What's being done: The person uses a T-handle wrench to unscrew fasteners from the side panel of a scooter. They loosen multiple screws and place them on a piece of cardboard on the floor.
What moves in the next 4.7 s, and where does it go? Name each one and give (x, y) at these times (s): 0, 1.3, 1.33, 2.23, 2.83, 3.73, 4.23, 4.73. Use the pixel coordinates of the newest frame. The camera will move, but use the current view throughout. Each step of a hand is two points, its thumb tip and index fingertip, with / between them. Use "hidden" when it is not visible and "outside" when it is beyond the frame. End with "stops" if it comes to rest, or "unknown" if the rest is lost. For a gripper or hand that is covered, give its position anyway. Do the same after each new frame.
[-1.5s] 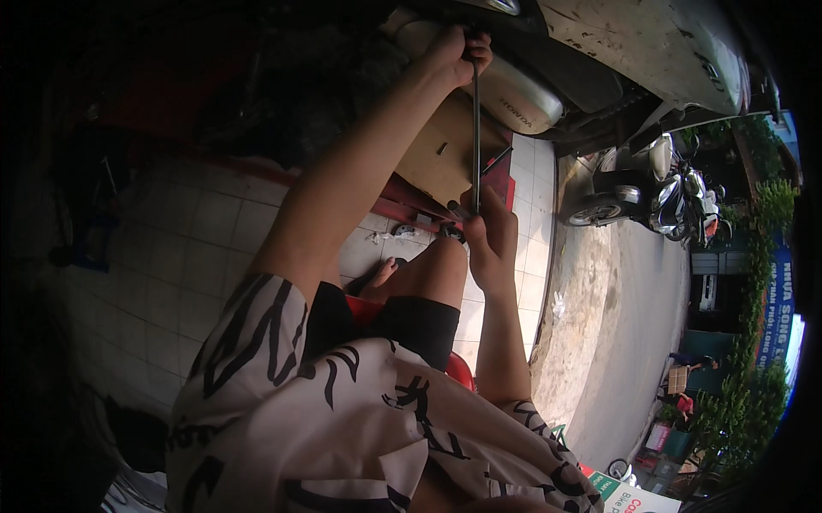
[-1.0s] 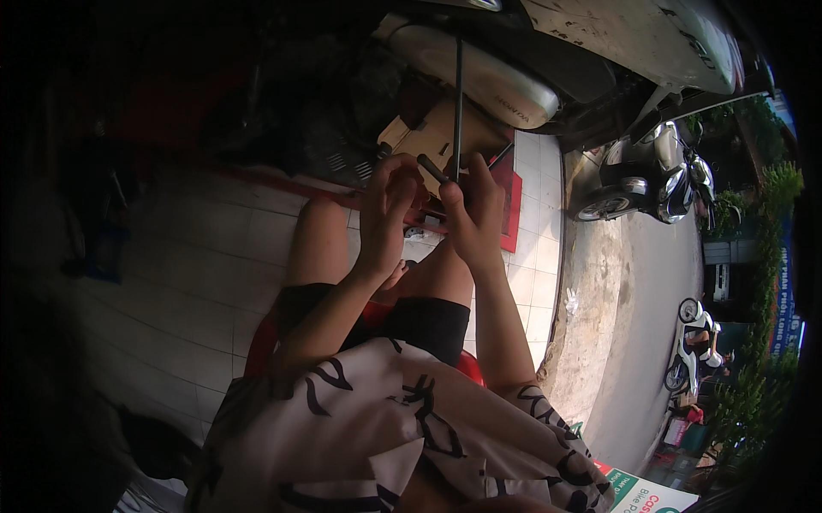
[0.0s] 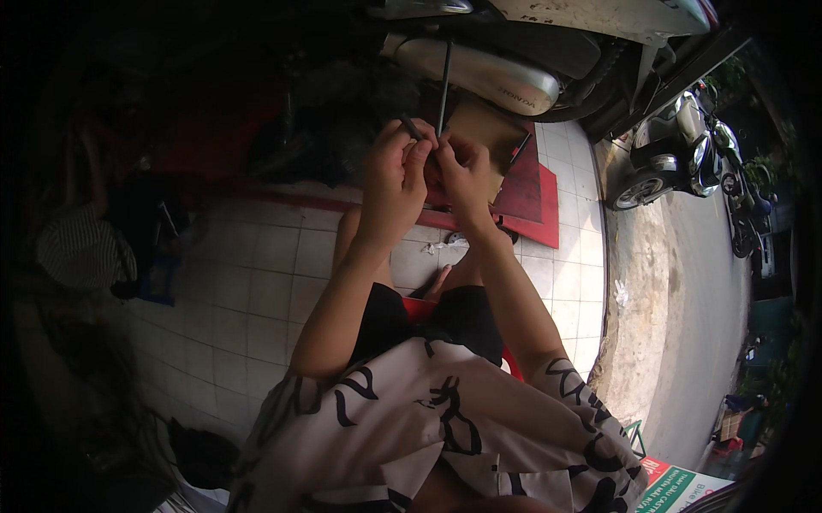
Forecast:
left hand: (426, 134)/(431, 137) (428, 154)/(413, 120) (438, 147)/(424, 111) (461, 192)/(427, 145) (459, 168)/(414, 131) (462, 147)/(475, 110) (456, 152)/(428, 104) (464, 148)/(418, 97)
right hand: (432, 139)/(427, 152) (424, 93)/(430, 110) (423, 93)/(429, 110) (430, 71)/(440, 89) (436, 71)/(442, 87) (431, 87)/(430, 106) (434, 75)/(443, 95) (436, 68)/(451, 87)

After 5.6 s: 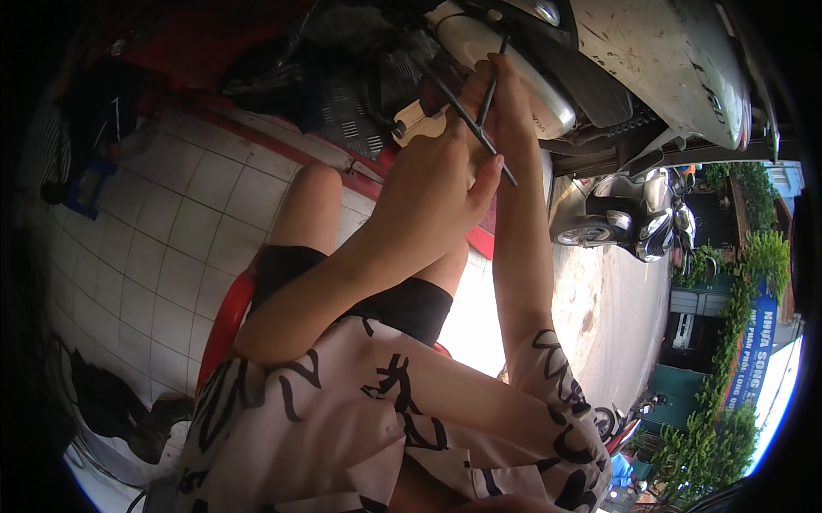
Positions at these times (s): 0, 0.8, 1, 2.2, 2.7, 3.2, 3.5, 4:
metal T-handle wrench: (488, 100) (493, 91) (489, 104) (482, 76) (490, 84) (492, 112) (462, 146) (460, 256)
left hand: (493, 163)/(477, 103) (492, 204)/(493, 139) (482, 175)/(458, 113) (501, 142)/(477, 129) (476, 101)/(497, 105) (499, 134)/(495, 101) (455, 186)/(455, 149) (439, 166)/(444, 158)
right hand: (490, 54)/(498, 82) (495, 46)/(499, 74) (497, 50)/(500, 78) (500, 36)/(492, 59) (505, 39)/(497, 64) (505, 62)/(491, 78) (465, 146)/(451, 140) (460, 264)/(449, 269)

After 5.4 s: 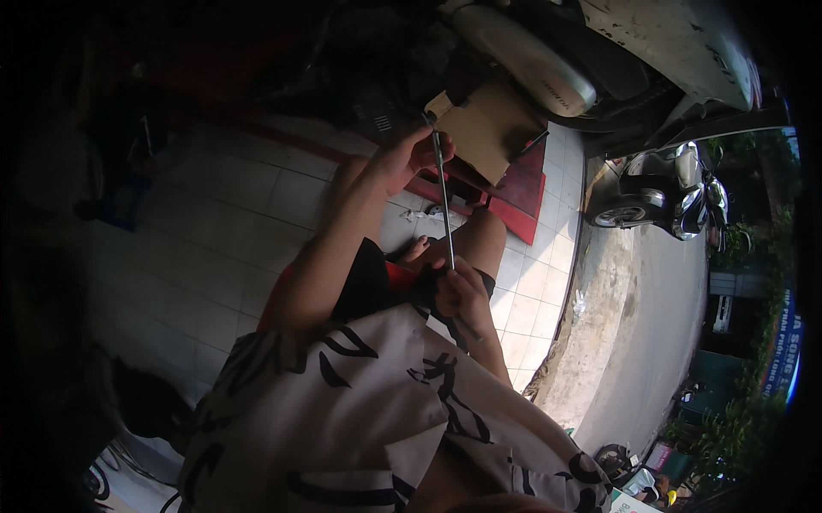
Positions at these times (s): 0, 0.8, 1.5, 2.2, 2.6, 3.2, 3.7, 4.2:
metal T-handle wrench: (447, 231) (433, 272) (446, 285) (434, 258) (489, 144) (517, 96) (526, 90) (449, 64)
small metal screw: (428, 121) (403, 153) (405, 146) (409, 120) (485, 6) hidden hidden hidden
left hand: (429, 124)/(441, 133) (408, 176)/(419, 175) (404, 175)/(414, 175) (399, 137)/(414, 141) (476, 14)/(488, 21) outside outside (402, 97)/(423, 84)
right hand: (451, 269)/(437, 264) (453, 308)/(434, 308) (485, 323)/(442, 317) (471, 298)/(427, 282) (550, 242)/(469, 158) (505, 117)/(504, 101) (543, 109)/(511, 93) (406, 108)/(414, 96)

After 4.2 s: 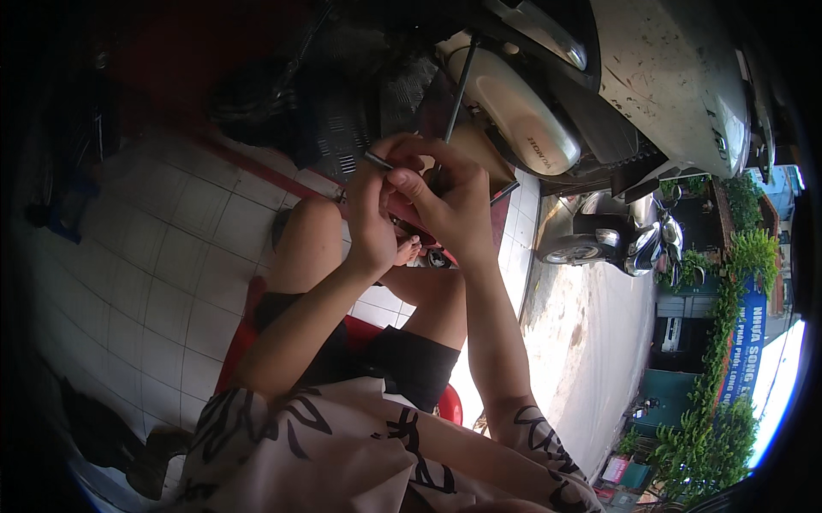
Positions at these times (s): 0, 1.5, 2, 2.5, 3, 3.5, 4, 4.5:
metal T-handle wrench: (452, 122) (430, 91) (406, 84) (429, 97) (446, 97) (433, 103) stops
left hand: (392, 156)/(416, 141) (383, 211)/(370, 161) (377, 215)/(353, 172) (404, 240)/(412, 187) (447, 188)/(446, 128) (417, 192)/(425, 173) (436, 229)/(439, 182) (429, 214)/(429, 175)
right hand: (395, 171)/(403, 153) (442, 79)/(427, 97) (430, 65)/(421, 71) (455, 64)/(445, 69) (444, 60)/(433, 67) (444, 73)/(429, 89) (453, 67)/(440, 78) (453, 64)/(442, 71)

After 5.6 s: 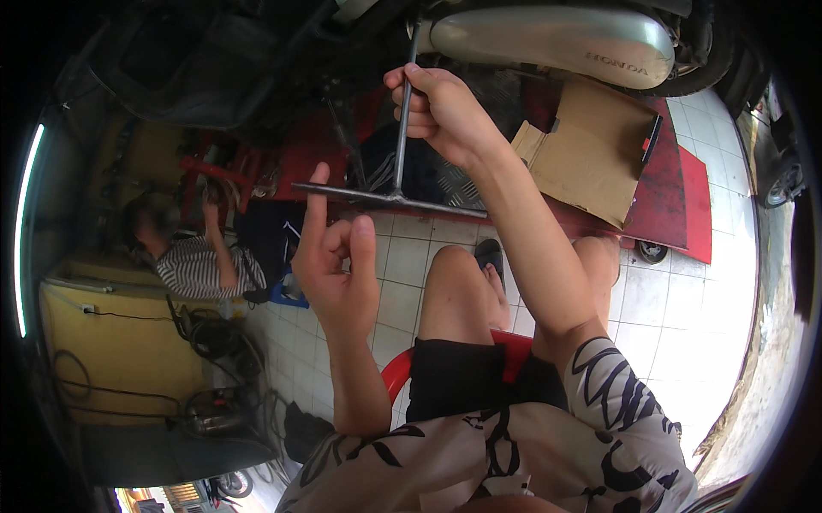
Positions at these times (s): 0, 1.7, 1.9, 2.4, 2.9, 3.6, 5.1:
metal T-handle wrench: (403, 131) (367, 123) (382, 128) (381, 121) (401, 110) (375, 130) (395, 121)
left hand: (372, 223)/(332, 173) (335, 172)/(333, 147) (406, 191)/(408, 153) (393, 210)/(374, 157) (363, 243)/(386, 152) (330, 189)/(415, 158) (372, 164)/(365, 122)
right hand: (407, 68)/(391, 86) (379, 86)/(379, 115) (380, 90)/(380, 111) (382, 83)/(378, 98) (405, 60)/(395, 74) (391, 74)/(381, 82) (400, 80)/(393, 88)

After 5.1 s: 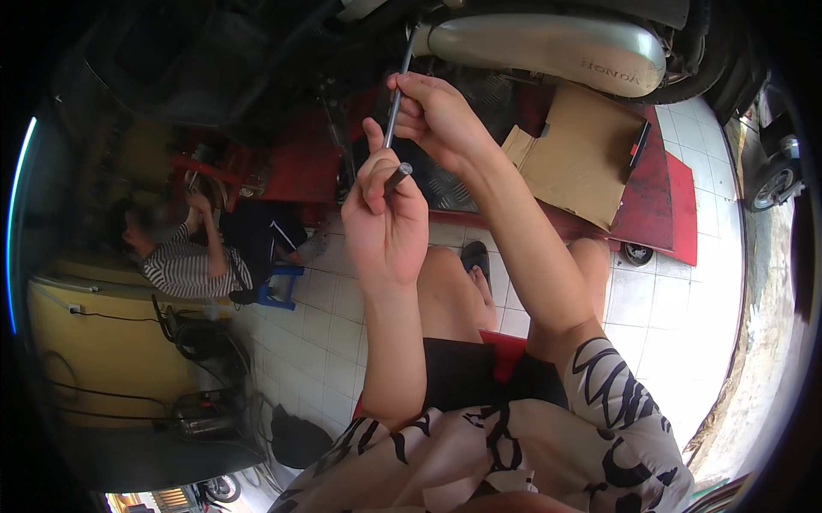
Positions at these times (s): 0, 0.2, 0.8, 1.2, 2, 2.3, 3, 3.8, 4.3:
metal T-handle wrench: (392, 122) (406, 121) (556, 401) (638, 296) (636, 219) (627, 223) (632, 208) (627, 216) (577, 236)
left hand: (370, 164)/(363, 122) (392, 171)/(384, 148) (528, 486)/(528, 498) unknown
right hand: (398, 81)/(391, 90) (410, 97)/(402, 104) (571, 321)/(578, 302) (602, 338)/(605, 329) (648, 264)/(648, 259) (640, 267)/(639, 267) (645, 263)/(643, 263) (648, 276)/(645, 272) (617, 291)/(629, 293)

